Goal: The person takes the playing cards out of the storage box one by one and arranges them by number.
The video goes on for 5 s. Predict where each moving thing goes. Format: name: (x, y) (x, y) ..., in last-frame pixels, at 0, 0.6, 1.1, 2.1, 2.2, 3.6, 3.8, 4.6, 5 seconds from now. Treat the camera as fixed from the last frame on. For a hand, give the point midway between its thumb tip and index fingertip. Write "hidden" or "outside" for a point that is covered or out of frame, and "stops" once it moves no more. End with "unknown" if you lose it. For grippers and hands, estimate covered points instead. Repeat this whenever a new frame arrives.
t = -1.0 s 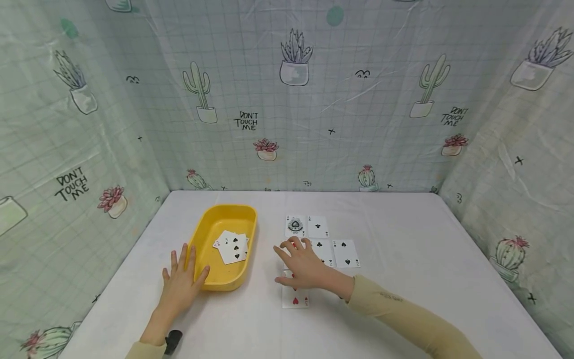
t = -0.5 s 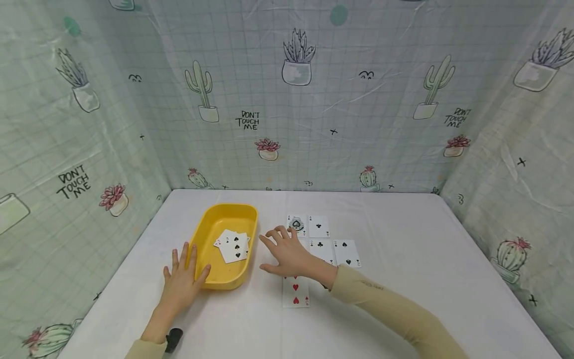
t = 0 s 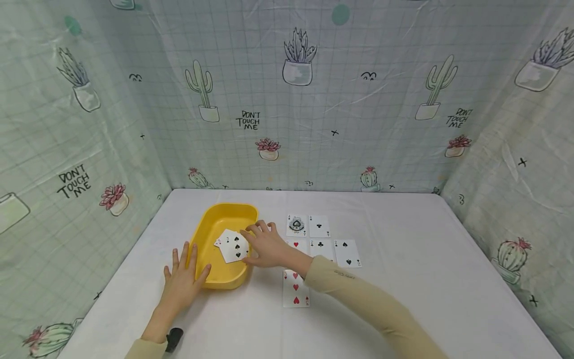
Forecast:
three of spades playing card: (237, 247) (237, 247) (237, 248) (236, 249) (236, 249) (231, 238) (234, 239) (264, 252) (281, 262)
right hand: (238, 246) (232, 245) (232, 248) (230, 250) (229, 250) (227, 238) (230, 240) (259, 253) (276, 263)

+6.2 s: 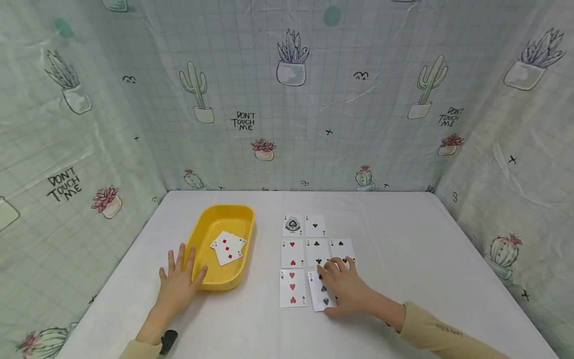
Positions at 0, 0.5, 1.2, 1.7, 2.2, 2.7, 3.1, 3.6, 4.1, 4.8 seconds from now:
right hand: (318, 290) (321, 291) (317, 289) (316, 285) (306, 272) (287, 262) (266, 254) (239, 246) (224, 248) (219, 253)

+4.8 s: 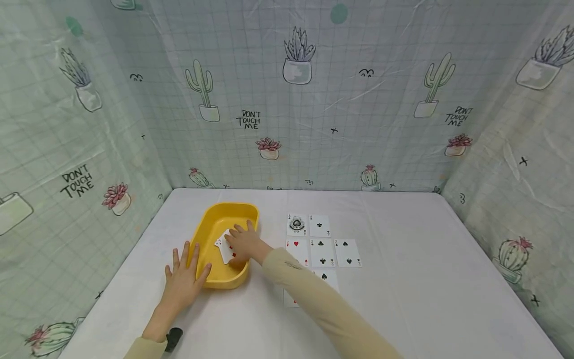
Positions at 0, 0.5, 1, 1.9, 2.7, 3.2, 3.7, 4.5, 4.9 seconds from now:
three of diamonds playing card: (232, 247) (232, 248) (233, 248) (233, 250) (230, 241) (235, 240) (258, 252) (306, 267) (327, 278)
right hand: (223, 251) (225, 254) (224, 255) (225, 255) (223, 243) (227, 241) (249, 252) (295, 269) (317, 279)

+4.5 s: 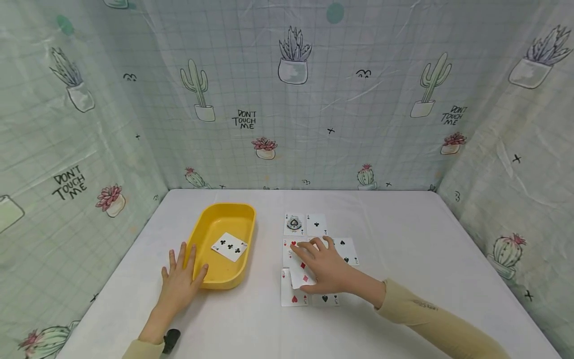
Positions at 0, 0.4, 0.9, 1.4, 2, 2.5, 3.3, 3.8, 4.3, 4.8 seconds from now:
three of diamonds playing card: (303, 266) (324, 277) (345, 286) (351, 287) stops
right hand: (293, 268) (314, 279) (335, 287) (341, 288) (342, 287) (342, 287) (332, 275) (316, 259) (290, 256) (268, 253)

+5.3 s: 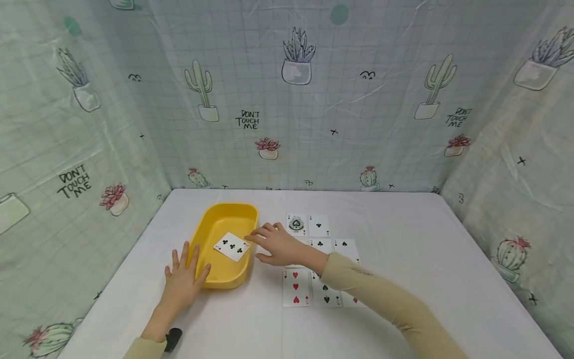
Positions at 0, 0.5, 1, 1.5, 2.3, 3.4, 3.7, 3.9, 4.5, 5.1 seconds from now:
right hand: (248, 248) (229, 248) (226, 250) (226, 251) (226, 250) (220, 257) (220, 256) (221, 254) (218, 250) (220, 243)

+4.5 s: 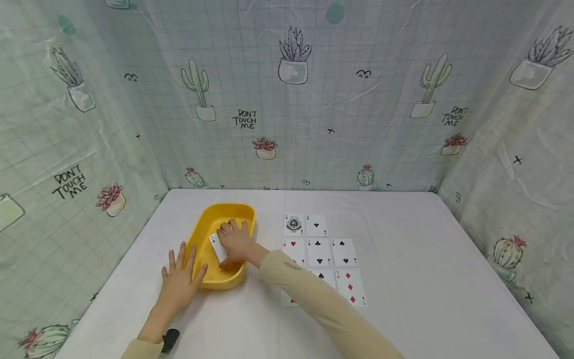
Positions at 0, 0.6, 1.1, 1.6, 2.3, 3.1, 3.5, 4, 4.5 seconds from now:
three of clubs playing card: (225, 244) (225, 240) (238, 238) (261, 244) (299, 257) (361, 276) (376, 279) (379, 286) (378, 287)
right hand: (215, 250) (216, 243) (229, 241) (252, 246) (290, 260) (350, 277) (367, 282) (370, 287) (369, 287)

